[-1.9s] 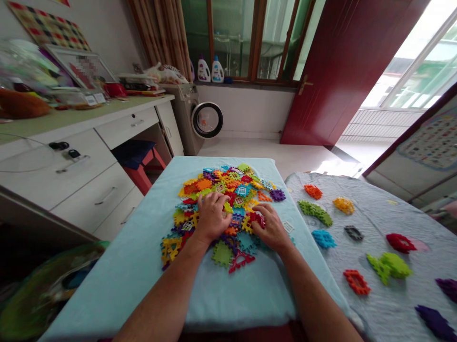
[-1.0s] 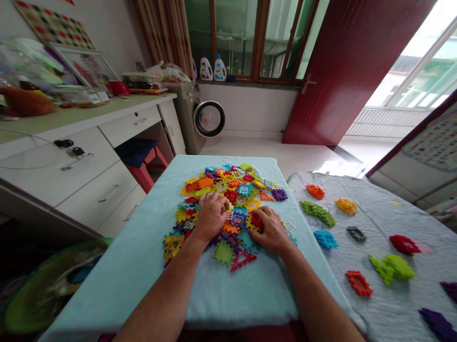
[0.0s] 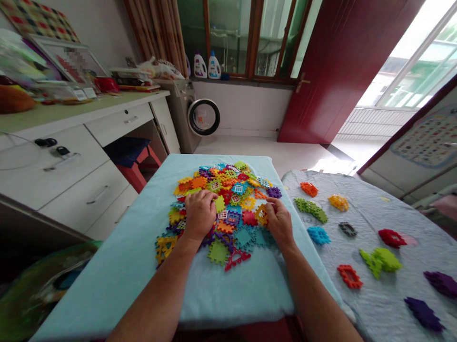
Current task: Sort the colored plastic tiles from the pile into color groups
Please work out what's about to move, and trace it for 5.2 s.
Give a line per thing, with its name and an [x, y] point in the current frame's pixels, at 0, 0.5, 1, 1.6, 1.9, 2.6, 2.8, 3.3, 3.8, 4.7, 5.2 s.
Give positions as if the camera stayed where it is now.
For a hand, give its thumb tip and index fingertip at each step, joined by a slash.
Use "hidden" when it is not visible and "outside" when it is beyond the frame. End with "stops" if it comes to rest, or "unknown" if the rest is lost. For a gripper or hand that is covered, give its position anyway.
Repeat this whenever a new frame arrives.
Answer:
red lattice square tile: [270, 206] [266, 206] [270, 209] [272, 208] [271, 206] [268, 205] [267, 206] [265, 210] [270, 215] [270, 216] [273, 207]
lime green gear tile: [219, 203] [219, 204] [223, 202] [226, 205] [225, 206] [220, 212] stops
left hand: [213, 203]/[218, 200] [213, 203]/[220, 198] [218, 202]/[222, 198] [221, 201]/[226, 199] [219, 197]/[224, 197] [214, 198]/[218, 192] [208, 194]/[211, 190] [209, 194]/[210, 189] [219, 205]/[219, 199] stops
right hand: [267, 203]/[264, 202] [266, 212]/[262, 202] [271, 207]/[270, 198] [275, 203]/[273, 199] [274, 203]/[274, 198] [272, 205]/[272, 197] [273, 209]/[272, 197] [271, 207]/[270, 198] [275, 214]/[268, 211] [272, 225]/[260, 210] [269, 212]/[262, 208]

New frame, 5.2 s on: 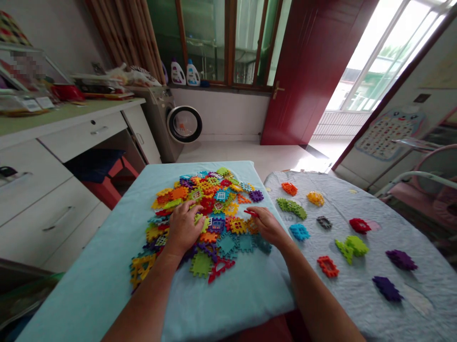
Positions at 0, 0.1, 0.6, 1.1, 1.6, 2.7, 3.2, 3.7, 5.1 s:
red lattice square tile: [251, 212] [254, 210] [280, 214] [348, 245] [337, 247] hidden [360, 222] stops
left hand: [202, 215]/[202, 209] [202, 216]/[202, 210] [203, 215]/[202, 209] [203, 214]/[200, 209] [203, 213]/[201, 209] [202, 215]/[201, 211] [203, 216]/[202, 211] [195, 213]/[200, 207] [212, 218]/[214, 210]
right hand: [250, 216]/[244, 213] [254, 211]/[248, 208] [283, 210]/[268, 209] [330, 243]/[333, 237] [323, 245]/[330, 239] unknown

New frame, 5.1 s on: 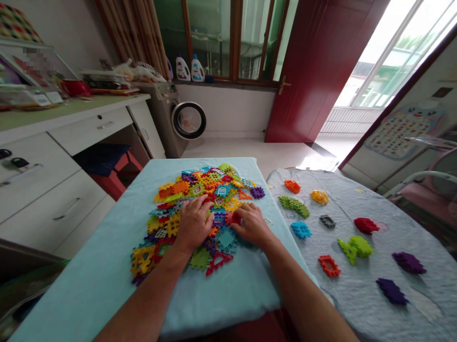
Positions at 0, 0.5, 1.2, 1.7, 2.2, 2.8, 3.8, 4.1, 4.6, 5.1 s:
red square tile: [233, 218] [237, 216] [350, 215] [372, 223] [368, 223] [364, 222] stops
red open frame tile: hidden hidden hidden hidden hidden [208, 200] [208, 200] [208, 200] [209, 203] [223, 197]
left hand: [212, 213]/[214, 205] [224, 217]/[230, 209] [236, 219]/[233, 208] [234, 220]/[232, 209] [234, 219]/[232, 208] [235, 220]/[238, 212] [199, 203]/[198, 196] [197, 203]/[200, 196] [206, 205]/[211, 198] [210, 202]/[215, 197]
right hand: [232, 223]/[235, 220] [234, 225]/[237, 211] [340, 218]/[347, 212] [368, 226]/[375, 224] [364, 223]/[374, 223] [288, 199]/[289, 187] [232, 206]/[226, 207] [216, 205]/[212, 198] [216, 207]/[208, 199] [229, 197]/[226, 190]

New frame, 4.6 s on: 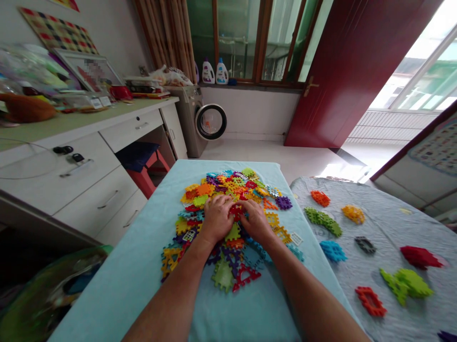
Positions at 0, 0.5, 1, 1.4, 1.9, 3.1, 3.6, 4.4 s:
red open frame tile: [236, 211] [252, 207] [253, 212] [255, 210] [265, 199] hidden [423, 256] [430, 258]
red toothed tile: hidden hidden hidden hidden [251, 227] [264, 230] [271, 236] [271, 231]
left hand: [231, 212]/[236, 204] [237, 209]/[241, 204] [245, 225]/[243, 216] [245, 227]/[245, 217] [252, 224]/[249, 223] [267, 235]/[266, 226] [273, 239]/[272, 230] [267, 232]/[276, 222]
right hand: [242, 215]/[234, 206] [255, 206]/[253, 198] [255, 219]/[250, 205] [255, 217]/[253, 203] [263, 207]/[263, 193] unknown

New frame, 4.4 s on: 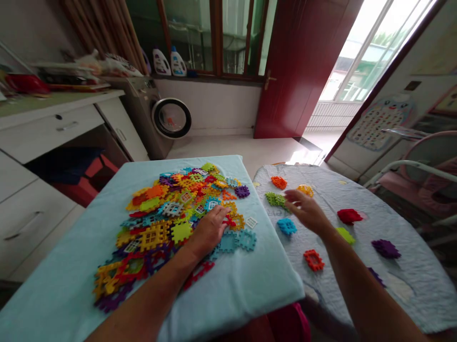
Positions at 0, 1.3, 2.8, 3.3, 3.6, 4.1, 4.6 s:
red toothed tile: [228, 221] [233, 210] [263, 194] [354, 214] [347, 211] [338, 209] [336, 213]
left hand: [225, 223]/[233, 212] [191, 238]/[191, 217] [178, 219]/[179, 210] [182, 222]/[182, 210] stops
right hand: [289, 204]/[287, 196] [238, 213]/[236, 207] [264, 199]/[267, 192] [348, 214]/[354, 211] [343, 214]/[348, 210] [337, 210]/[345, 209] [334, 216]/[357, 209]

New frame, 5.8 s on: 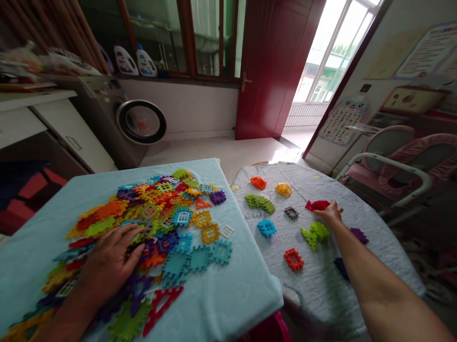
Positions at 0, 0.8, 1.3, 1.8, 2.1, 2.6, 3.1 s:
left hand: [142, 244]/[144, 228] [143, 244]/[153, 229] [152, 244]/[162, 230] [164, 246]/[172, 228] [164, 210]/[161, 195] [172, 205]/[179, 196] [165, 192]/[159, 186]
right hand: [312, 209]/[326, 199] [211, 225]/[206, 212] [194, 233]/[191, 229] stops

